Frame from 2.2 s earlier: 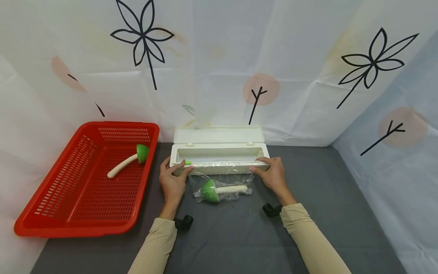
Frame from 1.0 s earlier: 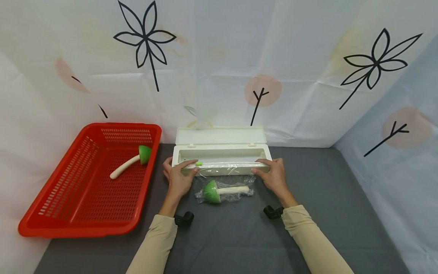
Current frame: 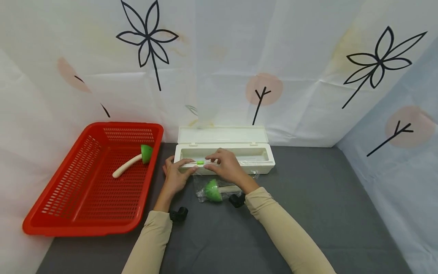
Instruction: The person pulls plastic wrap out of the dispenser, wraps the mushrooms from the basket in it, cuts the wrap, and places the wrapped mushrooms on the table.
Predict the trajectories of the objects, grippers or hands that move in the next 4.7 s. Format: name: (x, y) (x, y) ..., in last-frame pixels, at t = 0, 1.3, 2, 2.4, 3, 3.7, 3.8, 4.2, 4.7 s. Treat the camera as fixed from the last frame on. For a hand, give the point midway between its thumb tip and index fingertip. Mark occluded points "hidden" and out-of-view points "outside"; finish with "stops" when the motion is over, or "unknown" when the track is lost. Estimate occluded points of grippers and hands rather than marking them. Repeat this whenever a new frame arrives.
small green cutter slider: (201, 162) (239, 162) (246, 161) (255, 161) (270, 161) stops
clear plastic wrap sheet: (223, 190) (223, 190) (223, 190) (223, 190) (223, 190) (231, 188) (232, 187) (227, 185) (227, 185)
left hand: (194, 166) (193, 166) (193, 166) (193, 166) (180, 170) (208, 192) (209, 189) (217, 180) (220, 181)
right hand: (204, 165) (238, 163) (255, 155) (266, 156) (250, 185) (240, 192) (237, 189) (232, 185) (230, 185)

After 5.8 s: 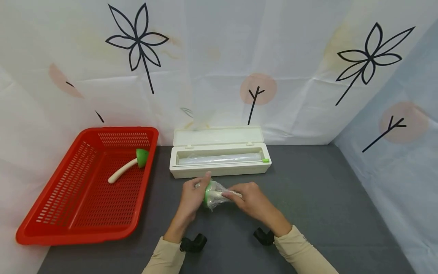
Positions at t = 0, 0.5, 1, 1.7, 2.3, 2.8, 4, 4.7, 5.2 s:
green-capped toy mushroom: (216, 195) (217, 186) (217, 185) (214, 190) (224, 191) (263, 181) (334, 169) (336, 173) (336, 173)
clear plastic wrap sheet: (218, 195) (219, 187) (219, 187) (217, 192) (227, 194) (266, 185) (336, 171) (337, 176) (337, 176)
left hand: (212, 177) (210, 175) (213, 175) (210, 179) (144, 183) (142, 186) (142, 186) (186, 154) (189, 156)
right hand: (224, 194) (225, 192) (226, 194) (221, 199) (234, 201) (273, 191) (343, 177) (257, 157) (250, 158)

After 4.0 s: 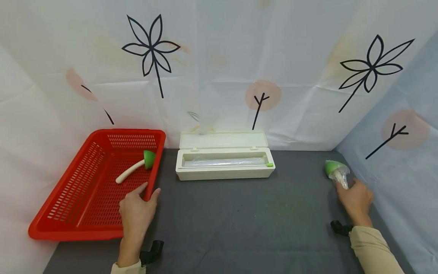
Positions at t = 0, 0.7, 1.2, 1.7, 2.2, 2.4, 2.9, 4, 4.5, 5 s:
clear plastic wrap sheet: hidden hidden (226, 162) (226, 162) (226, 161) (226, 159) (227, 154) (228, 147) (227, 144) (228, 141)
left hand: (150, 186) (192, 156) (195, 158) (193, 159) (190, 158) (190, 154) (189, 147) (186, 134) (183, 129) (182, 122)
right hand: (347, 182) (261, 160) (254, 161) (254, 160) (258, 158) (260, 156) (264, 148) (269, 133) (271, 129) (275, 124)

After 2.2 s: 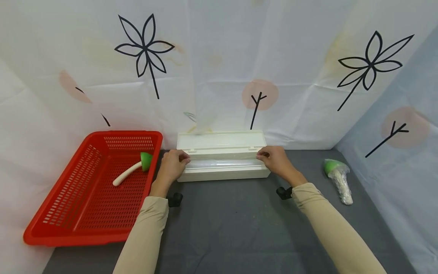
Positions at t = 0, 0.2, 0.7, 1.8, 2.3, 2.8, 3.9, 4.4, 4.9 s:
clear plastic wrap sheet: (224, 161) (224, 160) (225, 155) (225, 148) (224, 145) (225, 142) (227, 135) (227, 132) (225, 143)
left hand: (188, 159) (187, 155) (186, 148) (182, 135) (179, 130) (177, 124) (169, 109) (164, 105) (162, 130)
right hand: (256, 158) (258, 156) (262, 148) (267, 133) (269, 129) (272, 125) (286, 115) (292, 112) (295, 126)

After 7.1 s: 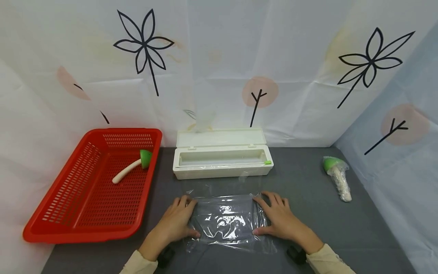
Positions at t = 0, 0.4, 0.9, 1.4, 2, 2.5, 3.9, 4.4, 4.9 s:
green-capped toy mushroom: (136, 164) (136, 164) (136, 164) (136, 164) (136, 164) (136, 163) (166, 160) (208, 184) (232, 203)
left hand: (198, 220) (198, 207) (197, 206) (184, 192) (131, 159) (133, 164) (162, 164) (202, 188) (227, 205)
right hand: (252, 215) (253, 201) (254, 213) stops

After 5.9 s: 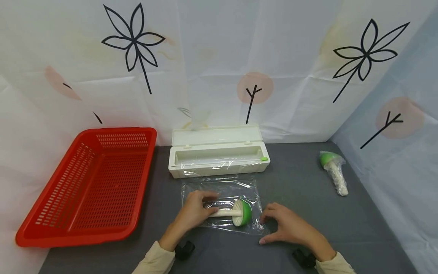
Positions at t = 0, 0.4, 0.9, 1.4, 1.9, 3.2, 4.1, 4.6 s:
green-capped toy mushroom: (231, 213) (230, 215) (229, 210) (229, 203) (219, 187) (222, 194) (223, 185) (223, 174)
clear plastic wrap sheet: (222, 203) (222, 202) (221, 200) (221, 198) (220, 191) (221, 190) (220, 182) (220, 173)
left hand: (217, 204) (191, 232) (186, 226) (185, 220) (181, 187) (188, 188) (195, 188) (193, 172)
right hand: (259, 233) (258, 235) (262, 228) (263, 214) (254, 178) (251, 182) (248, 180) (246, 167)

